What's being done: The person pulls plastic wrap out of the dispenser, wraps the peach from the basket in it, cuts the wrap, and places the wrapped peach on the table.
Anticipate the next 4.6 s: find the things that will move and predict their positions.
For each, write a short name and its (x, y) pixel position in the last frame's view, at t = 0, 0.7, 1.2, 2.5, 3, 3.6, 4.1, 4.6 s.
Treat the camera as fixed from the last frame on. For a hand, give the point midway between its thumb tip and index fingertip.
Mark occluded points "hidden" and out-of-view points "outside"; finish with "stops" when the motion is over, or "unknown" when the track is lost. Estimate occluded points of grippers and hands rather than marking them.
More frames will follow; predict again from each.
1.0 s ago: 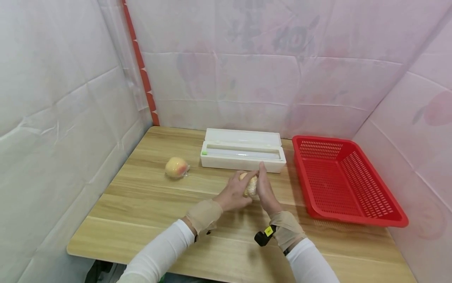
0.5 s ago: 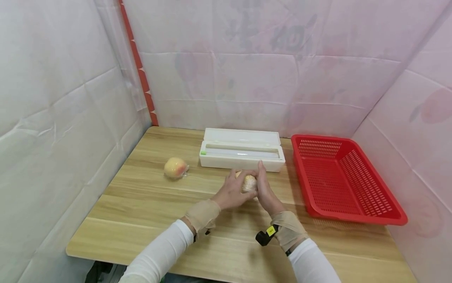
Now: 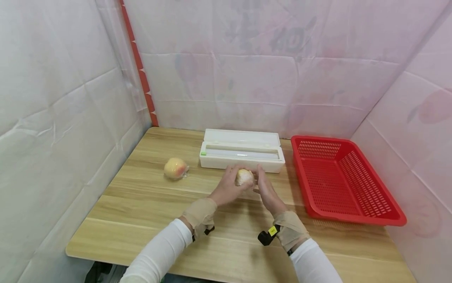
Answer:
yellow peach in plastic wrap: (244, 178) (238, 177) (239, 176) (238, 183) (237, 187) (235, 191) (234, 192) (232, 188)
left hand: (258, 177) (247, 168) (250, 167) (251, 183) (251, 181) (246, 181) (246, 182) (242, 179)
right hand: (260, 169) (259, 176) (257, 173) (250, 184) (250, 179) stops

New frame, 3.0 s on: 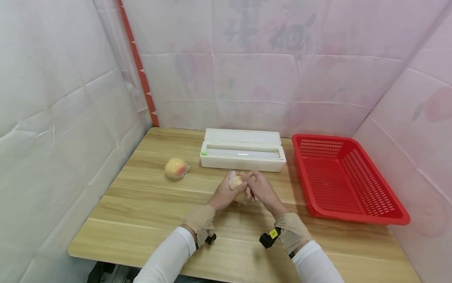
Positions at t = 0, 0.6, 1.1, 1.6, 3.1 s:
yellow peach in plastic wrap: (237, 186) (235, 191) (235, 191) (233, 188) (204, 176)
left hand: (251, 180) (246, 180) (246, 182) (243, 178) (215, 176)

